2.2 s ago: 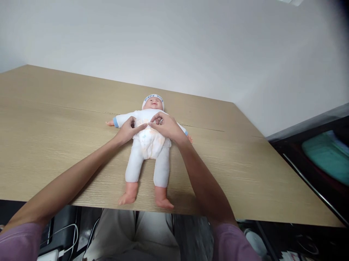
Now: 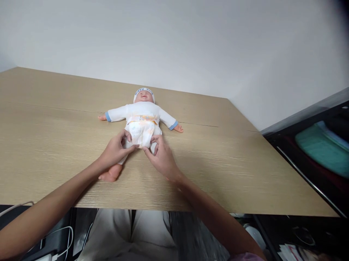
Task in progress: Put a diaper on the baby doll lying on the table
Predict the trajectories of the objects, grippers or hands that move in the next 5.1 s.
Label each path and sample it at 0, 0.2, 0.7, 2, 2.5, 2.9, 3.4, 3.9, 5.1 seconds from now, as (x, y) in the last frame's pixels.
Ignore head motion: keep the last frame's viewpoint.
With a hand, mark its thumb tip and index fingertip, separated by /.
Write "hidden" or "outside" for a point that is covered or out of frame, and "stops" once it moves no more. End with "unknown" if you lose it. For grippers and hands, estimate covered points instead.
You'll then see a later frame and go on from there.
left hand: (138, 145)/(130, 142) (137, 145)/(125, 135) (138, 143)/(133, 142) (135, 133)/(137, 135) (133, 130)/(131, 141) (130, 127)/(126, 142) (137, 137)/(139, 135) (137, 149)/(139, 137) (136, 152)/(138, 135)
right hand: (145, 148)/(150, 142) (146, 145)/(154, 141) (147, 143)/(153, 143) (148, 138)/(147, 140) (154, 133)/(152, 142) (155, 133)/(154, 142) (146, 141)/(151, 145) (145, 148)/(147, 142) (143, 151)/(148, 143)

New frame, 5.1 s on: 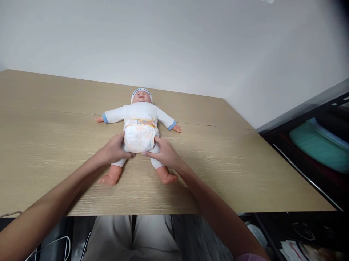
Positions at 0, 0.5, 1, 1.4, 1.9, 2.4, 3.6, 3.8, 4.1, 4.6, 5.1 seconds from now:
baby doll in white outfit: (141, 123) (141, 123) (141, 123) (141, 123) (141, 123) (141, 123) (142, 124) (142, 124) (141, 125) (141, 132) (142, 152)
white disposable diaper: (140, 137) (140, 135) (141, 136) (140, 136) (141, 135) (141, 136) (142, 138) (142, 138) (142, 139) (143, 145) (145, 164)
left hand: (136, 155)/(136, 137) (133, 151)/(134, 138) (130, 146)/(136, 139) (127, 135)/(123, 143) (128, 135)/(120, 144) (120, 127)/(118, 138) (123, 117)/(121, 111) (122, 118)/(120, 112) (122, 119)/(120, 114) (120, 126)/(117, 121) (116, 142)/(113, 138)
right hand: (143, 153)/(147, 145) (143, 151)/(147, 144) (147, 147)/(150, 144) (150, 140)/(156, 147) (149, 141)/(154, 147) (159, 133)/(160, 139) (162, 122)/(165, 118) (162, 122)/(164, 118) (162, 123)/(164, 119) (163, 127)/(164, 122) (165, 140)/(166, 134)

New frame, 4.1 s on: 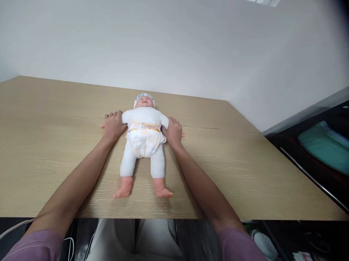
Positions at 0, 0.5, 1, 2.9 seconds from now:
baby doll in white outfit: (144, 128) (144, 135) (145, 155) outside
white disposable diaper: (145, 142) (146, 148) (148, 167) outside
left hand: (126, 122)/(123, 117) (123, 129)/(121, 124) (120, 145)/(116, 141) outside
right hand: (165, 126)/(167, 122) (166, 130)/(167, 125) (168, 143)/(168, 138) outside

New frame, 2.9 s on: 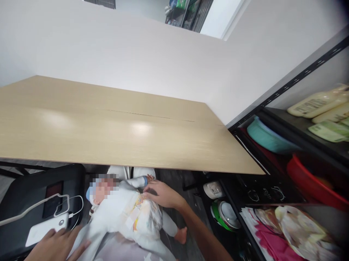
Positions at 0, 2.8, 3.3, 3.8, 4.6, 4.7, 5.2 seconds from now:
baby doll in white outfit: (128, 212) (130, 208) (127, 209) (121, 212) (122, 216) stops
white disposable diaper: (145, 220) (162, 232) hidden hidden (147, 184) stops
left hand: (94, 236)/(95, 226) (156, 219)/(157, 198) (160, 213)/(159, 197) (156, 218)/(155, 208) (157, 238)/(156, 222) stops
right hand: (143, 195)/(143, 193) (164, 233)/(157, 226) unknown

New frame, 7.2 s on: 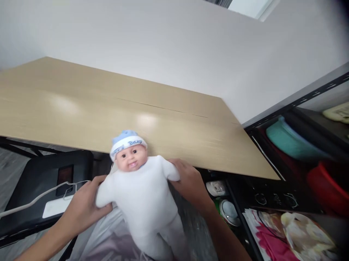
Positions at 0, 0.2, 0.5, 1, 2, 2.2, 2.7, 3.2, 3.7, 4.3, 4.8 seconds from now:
baby doll in white outfit: (146, 203) (153, 194) (153, 193) (156, 174) (153, 143) (152, 131) (154, 113) (153, 110) (153, 109) (153, 108) (154, 106)
left hand: (107, 201)/(107, 181) (118, 186)/(120, 169) (110, 187)/(116, 172) (119, 157)/(120, 150) (124, 132)/(124, 125) (126, 122)/(125, 114) (132, 105)/(130, 100) (132, 104)/(129, 97) (129, 103)/(127, 98) (128, 105)/(126, 100) unknown
right hand: (172, 174)/(166, 166) (177, 173)/(173, 165) (178, 174)/(178, 168) (180, 160)/(181, 156) (181, 148)/(182, 143) (177, 136)/(179, 134) (174, 116)/(176, 115) (171, 112)/(174, 110) (173, 112)/(174, 107) (175, 113)/(178, 108) (185, 170)/(182, 166)

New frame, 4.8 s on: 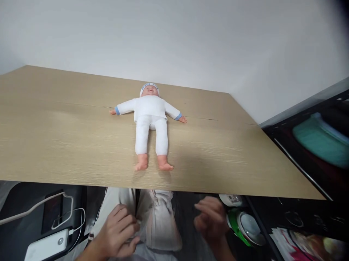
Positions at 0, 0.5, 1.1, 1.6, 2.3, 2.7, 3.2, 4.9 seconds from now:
white disposable diaper: (159, 216) (159, 221) (154, 225) (153, 225) (147, 190) (147, 191) (149, 188) (148, 145)
right hand: (199, 203)/(195, 200) (167, 220)/(169, 214) (163, 236)/(167, 223) (163, 220)/(167, 206) (138, 191)/(138, 172) (138, 192)/(137, 173) (142, 179)/(139, 162) (156, 138)/(157, 124)

